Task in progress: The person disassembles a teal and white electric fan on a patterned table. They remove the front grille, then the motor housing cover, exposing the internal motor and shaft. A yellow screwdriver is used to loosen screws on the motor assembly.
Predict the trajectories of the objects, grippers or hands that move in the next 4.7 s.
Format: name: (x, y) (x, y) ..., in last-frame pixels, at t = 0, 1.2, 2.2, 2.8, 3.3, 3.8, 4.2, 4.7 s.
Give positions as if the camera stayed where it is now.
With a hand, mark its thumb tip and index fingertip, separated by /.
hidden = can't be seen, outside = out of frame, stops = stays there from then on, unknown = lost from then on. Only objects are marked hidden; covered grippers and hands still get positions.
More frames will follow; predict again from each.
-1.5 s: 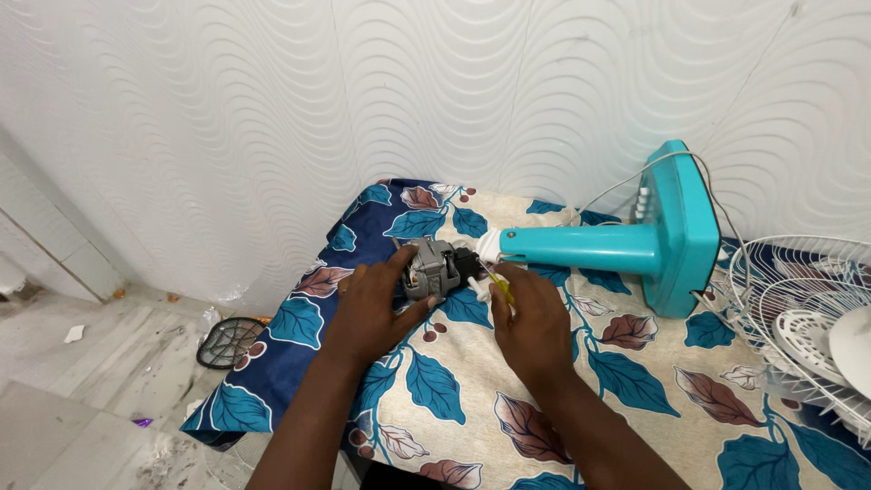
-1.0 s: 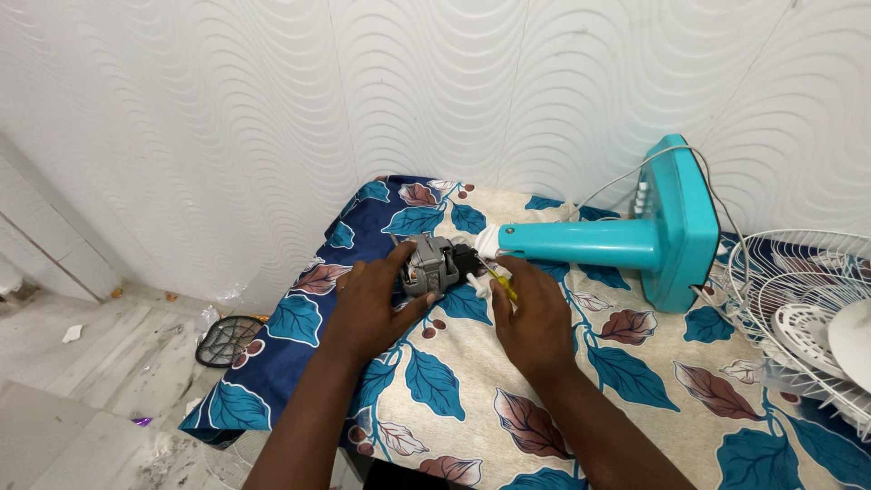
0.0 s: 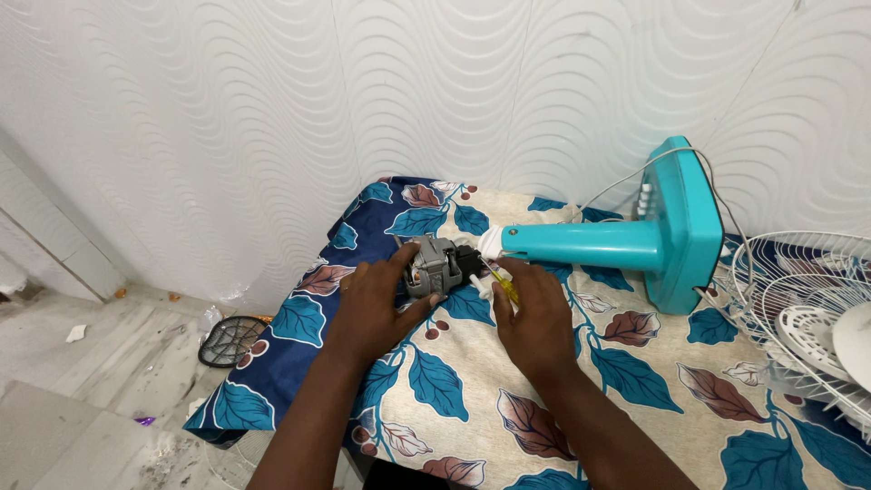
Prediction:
yellow screwdriver: (505, 283) (503, 281) (506, 283) (514, 286) (514, 273) (516, 301) (515, 298) (526, 281)
right hand: (495, 287)/(502, 259) (496, 288)/(502, 260) (499, 289)/(505, 255) (507, 294)/(516, 279) (505, 279)/(499, 266) (502, 285)/(503, 279) (513, 278)/(496, 271) (507, 284)/(503, 272)

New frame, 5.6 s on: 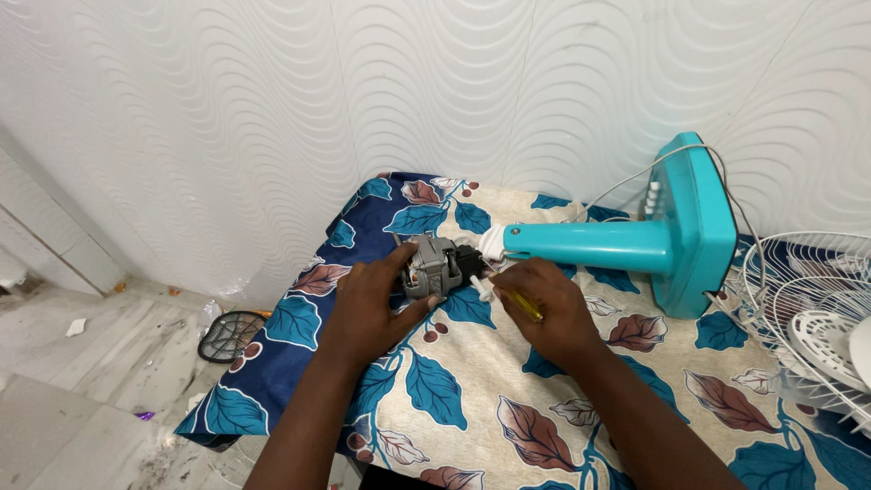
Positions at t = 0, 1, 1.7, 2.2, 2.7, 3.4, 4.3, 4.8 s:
right hand: (499, 300)/(495, 282) (497, 297)/(495, 279) (503, 298)/(504, 277) (499, 284)/(516, 282) (496, 295)/(500, 275) (500, 302)/(496, 280) stops

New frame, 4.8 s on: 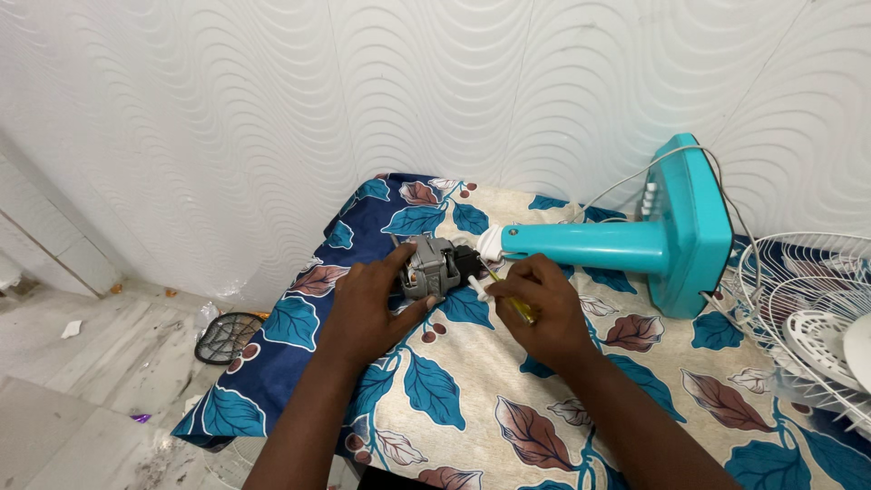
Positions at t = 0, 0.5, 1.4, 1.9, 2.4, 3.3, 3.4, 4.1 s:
right hand: (494, 303)/(493, 286) (496, 281)/(517, 284) (500, 283)/(508, 274) (495, 304)/(493, 286) (495, 289)/(509, 282) (494, 289)/(510, 282) (497, 294)/(506, 280) (492, 288)/(510, 286)

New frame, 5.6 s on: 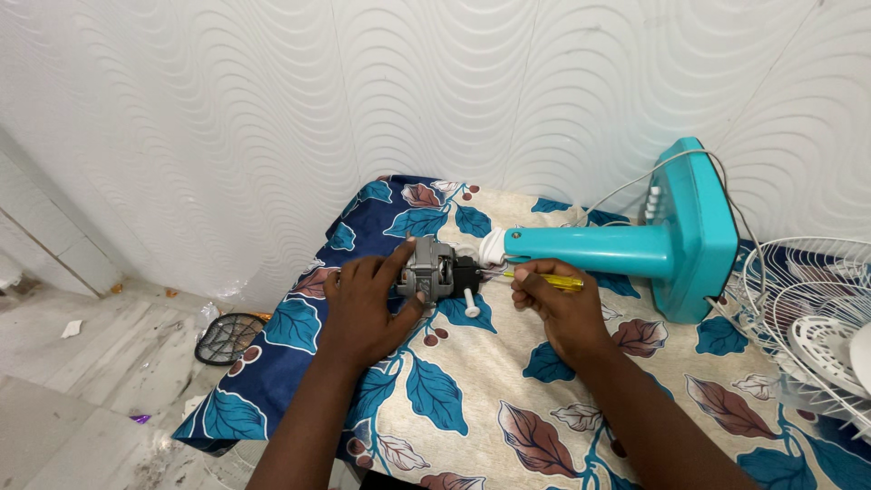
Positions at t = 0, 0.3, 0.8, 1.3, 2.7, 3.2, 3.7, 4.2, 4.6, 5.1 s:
yellow screwdriver: (538, 278) (536, 275) (526, 254) (531, 259) (535, 255) (530, 259) (517, 279) (492, 311) (492, 306) (488, 304)
left hand: (422, 300)/(409, 242) (422, 302)/(409, 244) (421, 302)/(409, 244) (422, 300)/(409, 244) (426, 297)/(411, 243) (456, 299)/(445, 262) (460, 290)/(448, 265) (501, 353)/(509, 331) (489, 344)/(501, 329) (493, 344)/(499, 330)
right hand: (525, 274)/(521, 274) (525, 268)/(521, 271) (517, 239)/(505, 251) (508, 259)/(502, 262) (505, 264)/(502, 260) (499, 266)/(498, 264) (481, 283)/(485, 274) (478, 320)/(484, 289) (488, 306)/(485, 269) (481, 308)/(476, 264)

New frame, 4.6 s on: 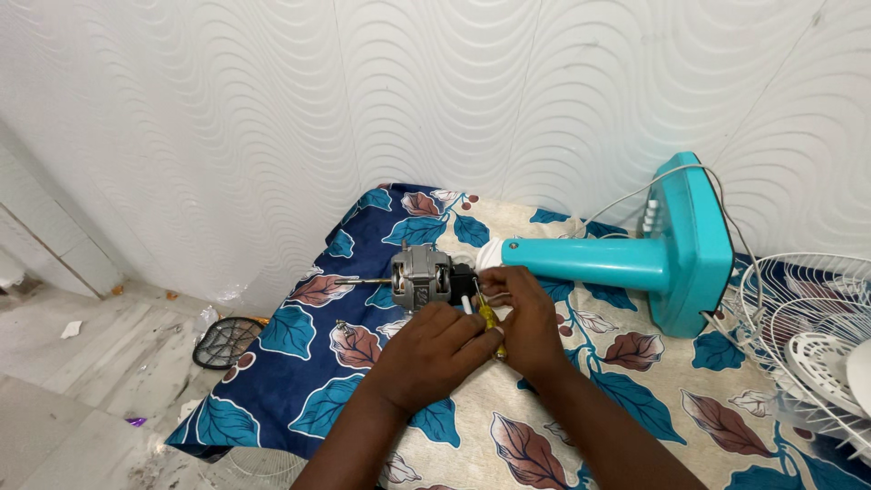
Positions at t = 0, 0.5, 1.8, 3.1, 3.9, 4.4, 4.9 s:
left hand: (483, 353)/(496, 337) (487, 353)/(493, 338) (484, 343)/(497, 317) (487, 352)/(508, 334) (494, 355)/(507, 336) (487, 351)/(479, 343) (504, 339)/(452, 346)

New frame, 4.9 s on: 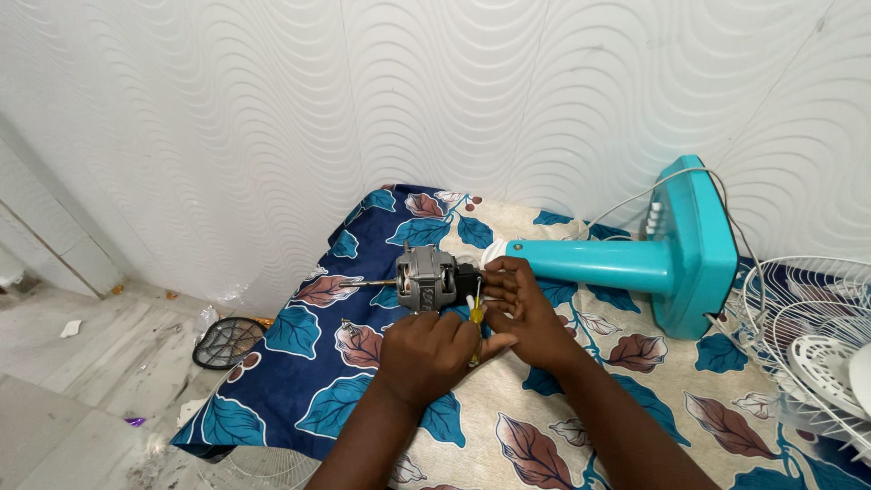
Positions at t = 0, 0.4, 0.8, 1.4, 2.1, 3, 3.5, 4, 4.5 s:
yellow screwdriver: (476, 317) (481, 316) (487, 317) (498, 324) (515, 304) (509, 293) stops
left hand: (509, 340)/(457, 347) (508, 345)/(491, 320) (494, 349)/(504, 317) (489, 338)/(513, 306) (449, 308)/(431, 243) stops
right hand: (484, 314)/(490, 267) (479, 322)/(493, 272) (486, 315)/(497, 267) (511, 299)/(499, 312) (512, 299)/(495, 300) (506, 306)/(508, 286) (498, 293)/(502, 277) (497, 295)/(501, 263) (500, 301)/(500, 272)

